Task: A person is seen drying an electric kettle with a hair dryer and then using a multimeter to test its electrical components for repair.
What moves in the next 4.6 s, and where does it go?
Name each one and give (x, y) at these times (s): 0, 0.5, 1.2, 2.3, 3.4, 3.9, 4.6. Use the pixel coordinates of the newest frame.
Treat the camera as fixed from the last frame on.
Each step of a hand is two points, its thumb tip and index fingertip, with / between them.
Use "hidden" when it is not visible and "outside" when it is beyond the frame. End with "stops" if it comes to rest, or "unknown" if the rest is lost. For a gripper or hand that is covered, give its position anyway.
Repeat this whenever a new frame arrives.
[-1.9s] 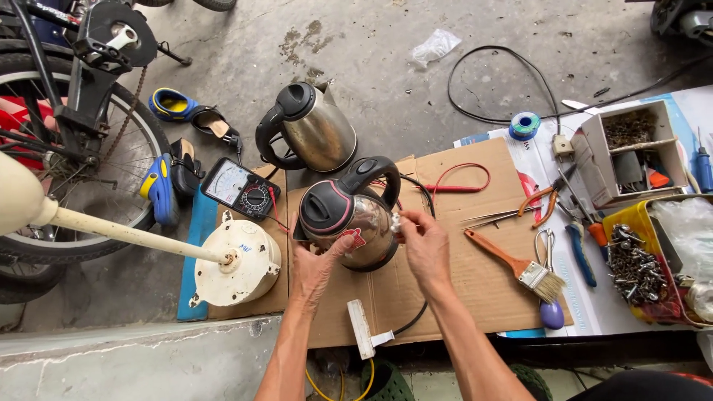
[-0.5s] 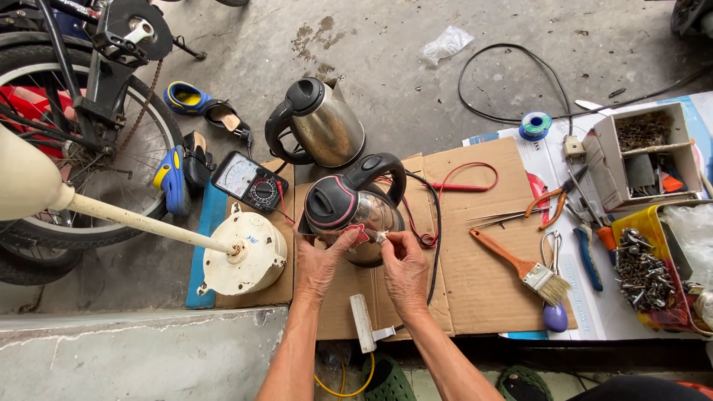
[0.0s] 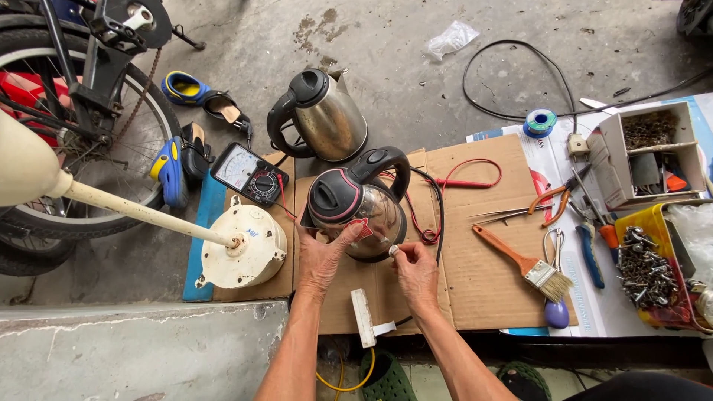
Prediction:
small white wad of tissue: (393, 251) (376, 194) (402, 207) (377, 183) (397, 230) (389, 239) (391, 232)
right hand: (394, 250)/(394, 248) (379, 196)/(381, 189) (404, 207)/(404, 206) (376, 185)/(379, 178) (397, 232)/(399, 228) (390, 240)/(392, 240) (391, 232)/(396, 231)

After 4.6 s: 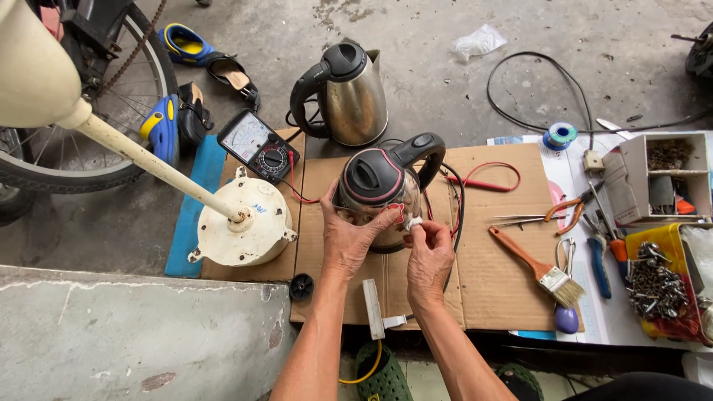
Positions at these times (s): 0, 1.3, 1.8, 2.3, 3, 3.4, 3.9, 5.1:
small white wad of tissue: (413, 223) (429, 272) (445, 342) (309, 338) (351, 251) (362, 241) (350, 206) (361, 239)
left hand: (411, 210)/(347, 175) (351, 225)/(323, 215) (453, 384)/(431, 337) (295, 360)/(306, 308) (352, 255)/(352, 249) (358, 245)/(360, 237) (351, 209)/(348, 199) (363, 245)/(363, 243)
right hand: (414, 223)/(419, 222) (437, 283)/(435, 263) (458, 346)/(464, 327) (546, 329)/(521, 279) (434, 162)/(422, 133) (442, 171)/(435, 148) (443, 171)/(431, 144) (442, 184)/(442, 160)

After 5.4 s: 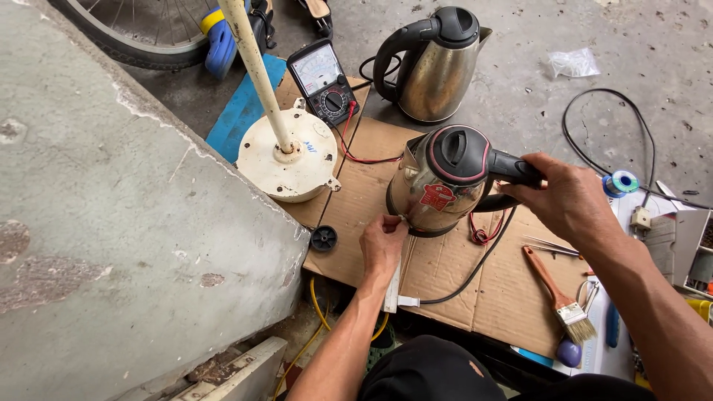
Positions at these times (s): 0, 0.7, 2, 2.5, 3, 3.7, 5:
steel kettle with pink-rimmed lid and red sticker: (443, 180) (444, 179) (450, 181) (460, 190) (467, 188) stops
small white wad of tissue: (401, 219) hidden (396, 176) (400, 193) (411, 229) (415, 217) (410, 217)
left hand: (405, 225)/(403, 223) (410, 231)/(408, 228) (396, 180)/(400, 176) (399, 196)/(401, 189) (410, 230)/(411, 224) (414, 222)/(414, 215) (409, 223)/(414, 219)
right hand: (506, 190)/(516, 172) (508, 188)/(515, 174) (517, 175)/(520, 139) (552, 143)/(551, 140) (508, 128)/(541, 130) (504, 130)/(517, 158) (500, 130)/(507, 164)

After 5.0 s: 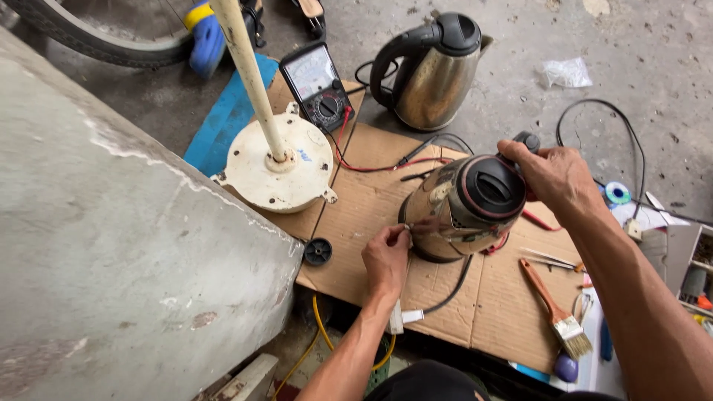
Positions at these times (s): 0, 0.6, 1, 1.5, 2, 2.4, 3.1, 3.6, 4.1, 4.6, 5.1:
small white wad of tissue: (405, 228) (420, 218) (411, 229) (415, 210) (417, 208) (424, 198) (432, 168) (422, 174) (444, 155) (403, 197) (423, 195)
left hand: (404, 234)/(409, 230) (417, 223)/(419, 217) (408, 226)/(409, 218) (416, 215)/(415, 204) (415, 213)/(417, 206) (422, 202)/(422, 193) (429, 170)/(430, 164) (421, 177)/(423, 172) (443, 158)/(448, 153) (402, 198)/(403, 193) (422, 199)/(423, 192)

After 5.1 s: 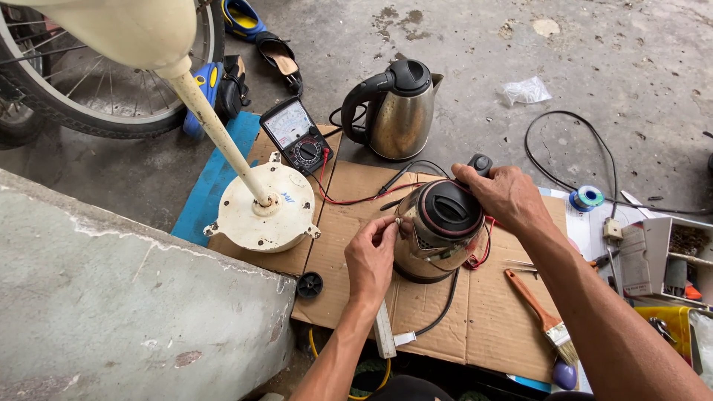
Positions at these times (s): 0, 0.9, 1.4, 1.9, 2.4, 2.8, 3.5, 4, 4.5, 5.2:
steel kettle with pink-rimmed lid and red sticker: (438, 228) (437, 230) (439, 230) (439, 230) (439, 230) (439, 230) (428, 238) (420, 243) stops
small white wad of tissue: (397, 222) (407, 255) (386, 284) hidden hidden hidden hidden hidden hidden hidden
left hand: (395, 226)/(397, 219) (410, 250)/(403, 244) (382, 287)/(383, 269) (349, 257)/(336, 233) (402, 294)/(395, 272) (396, 321)/(383, 307) (381, 324)/(368, 305) (362, 329)/(354, 326) (358, 322)/(353, 322) (351, 327)/(352, 319)
right hand: (454, 169)/(469, 191) (453, 170)/(468, 192) (557, 222)/(550, 225) (584, 347)/(579, 314) (546, 225)/(542, 204) (505, 188)/(483, 141) (477, 203)/(482, 183) (472, 254)/(504, 233) (455, 274)/(497, 259) (494, 304)/(501, 256)

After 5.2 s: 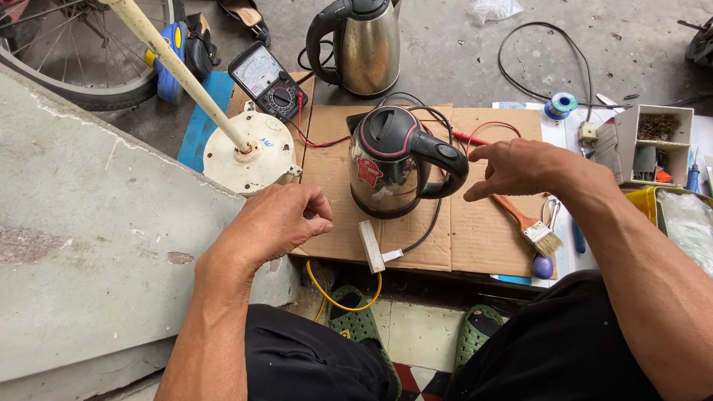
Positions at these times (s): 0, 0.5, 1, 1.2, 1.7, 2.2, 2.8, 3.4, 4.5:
left hand: (326, 227)/(328, 223) (335, 226)/(333, 226) (348, 224)/(339, 231) (350, 228)/(343, 234) (352, 230)/(342, 231) (353, 230)/(342, 226) (352, 231)/(342, 226) (357, 231)/(349, 234) (350, 227)/(343, 225)
right hand: (461, 199)/(469, 161) (468, 188)/(470, 156) (486, 225)/(473, 217) (459, 246)/(443, 223) (459, 270)/(451, 245) (461, 272)/(452, 243) (469, 310)/(466, 293) (462, 196)/(470, 161) (440, 176)/(446, 146)

